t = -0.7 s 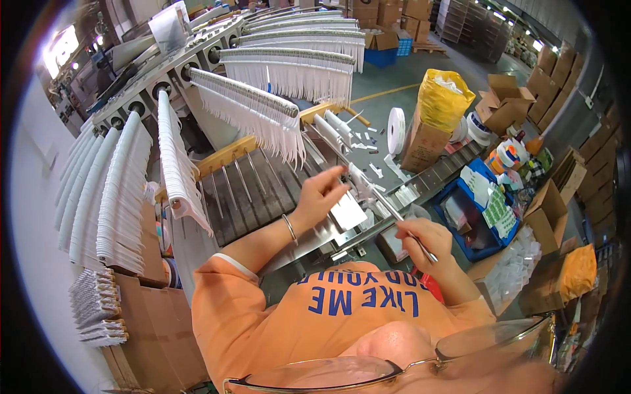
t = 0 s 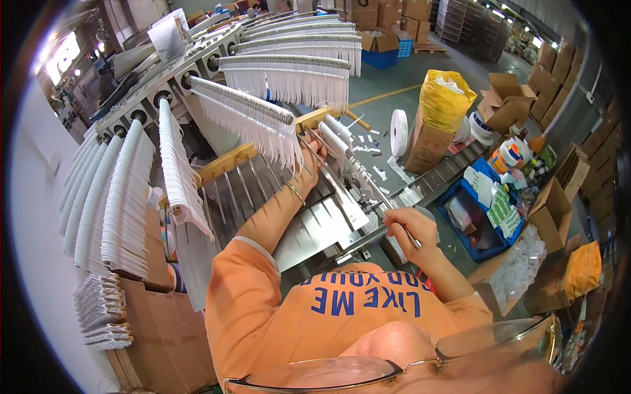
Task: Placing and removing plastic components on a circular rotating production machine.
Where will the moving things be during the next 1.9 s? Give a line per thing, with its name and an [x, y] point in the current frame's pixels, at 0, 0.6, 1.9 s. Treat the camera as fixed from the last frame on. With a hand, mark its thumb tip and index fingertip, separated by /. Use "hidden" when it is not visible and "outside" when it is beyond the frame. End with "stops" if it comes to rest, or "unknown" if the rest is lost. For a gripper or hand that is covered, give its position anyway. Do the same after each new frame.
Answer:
row of white plastic components: [348, 204] [404, 192] [430, 206]
left hand: [318, 141]/[323, 134] [359, 184]/[362, 176] [363, 177]/[368, 167]
right hand: [395, 225]/[391, 215] [431, 234]/[423, 230] [489, 230]/[483, 228]

